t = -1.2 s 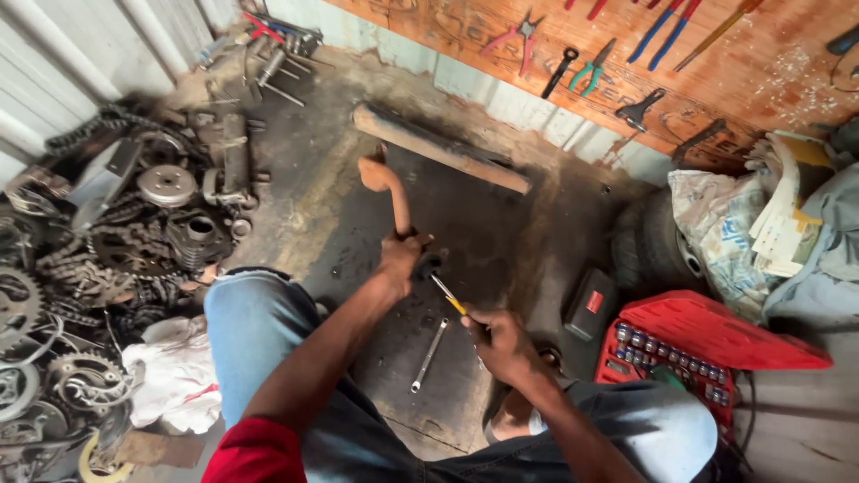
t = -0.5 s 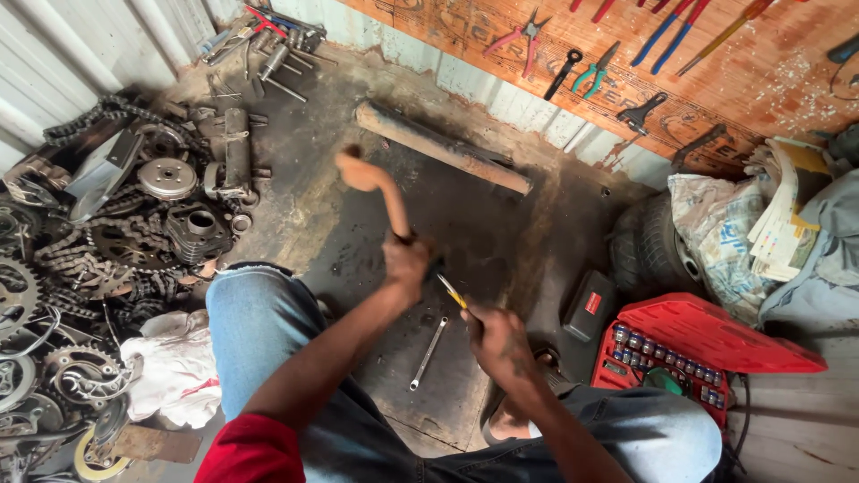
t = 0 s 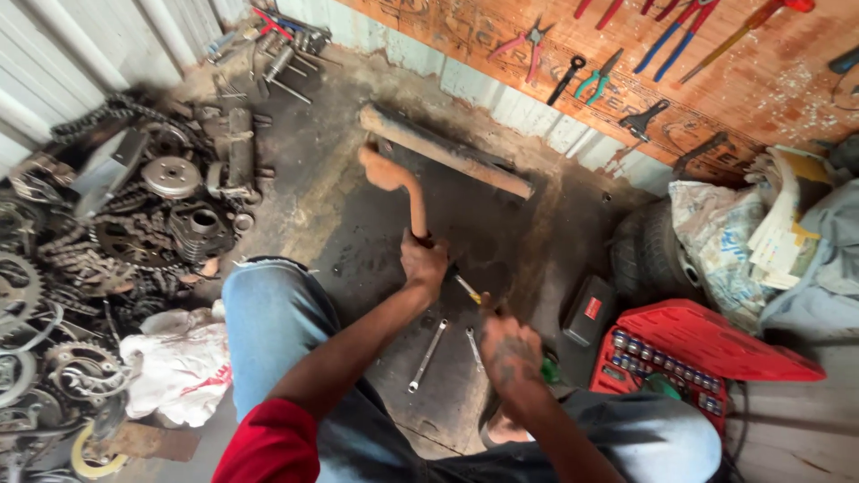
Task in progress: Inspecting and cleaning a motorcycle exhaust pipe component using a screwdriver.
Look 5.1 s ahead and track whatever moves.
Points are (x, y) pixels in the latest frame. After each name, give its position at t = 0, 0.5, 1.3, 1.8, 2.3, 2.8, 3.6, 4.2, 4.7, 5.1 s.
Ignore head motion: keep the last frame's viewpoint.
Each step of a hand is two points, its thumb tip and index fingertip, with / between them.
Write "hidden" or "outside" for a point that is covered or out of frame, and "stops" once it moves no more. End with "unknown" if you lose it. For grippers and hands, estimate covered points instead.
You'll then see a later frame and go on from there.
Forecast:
rusty curved exhaust pipe: (417, 212) (419, 211) (404, 209) (422, 207) (418, 204) (435, 217) (445, 207) (456, 224) (458, 231) (451, 213)
screwdriver with green handle and yellow sleeve: (494, 317) (483, 323) (478, 330) (475, 334) (470, 341) (481, 331) (481, 333) (486, 334) (477, 338) (481, 341)
left hand: (439, 240)/(426, 236) (446, 243)/(435, 237) (439, 230)/(424, 226) (451, 237)/(439, 231) (443, 232)/(429, 229) (446, 247)/(439, 240) (454, 237)/(444, 231) (461, 258)/(453, 249) (460, 261)/(448, 252) (460, 243)/(451, 235)
right hand: (492, 331)/(490, 300) (477, 327)/(471, 320) (473, 328)/(464, 336) (468, 326)/(458, 326) (466, 335)/(462, 310) (473, 332)/(469, 303) (477, 328)/(472, 312) (470, 327)/(469, 303) (466, 332)/(460, 315) (473, 328)/(468, 308)

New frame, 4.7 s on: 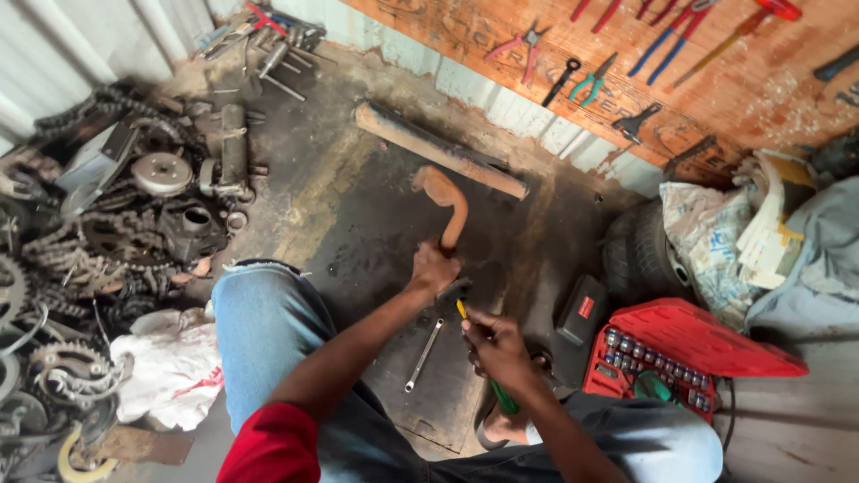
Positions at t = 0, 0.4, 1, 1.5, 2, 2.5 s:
rusty curved exhaust pipe: (455, 225) (449, 206) (404, 212) (420, 211) (430, 232) (403, 304)
screwdriver with green handle and yellow sleeve: (474, 333) (478, 335) (466, 329) (473, 330) (519, 300) (455, 345)
left hand: (456, 256)/(444, 246) (458, 237)/(448, 228) (425, 228)/(417, 223) (440, 221)/(434, 216) (440, 235)/(441, 240) (407, 323)/(408, 300)
right hand: (463, 326)/(457, 309) (471, 322)/(465, 303) (465, 328)/(458, 306) (474, 325)/(463, 303) (516, 301)/(513, 276) (449, 351)/(450, 322)

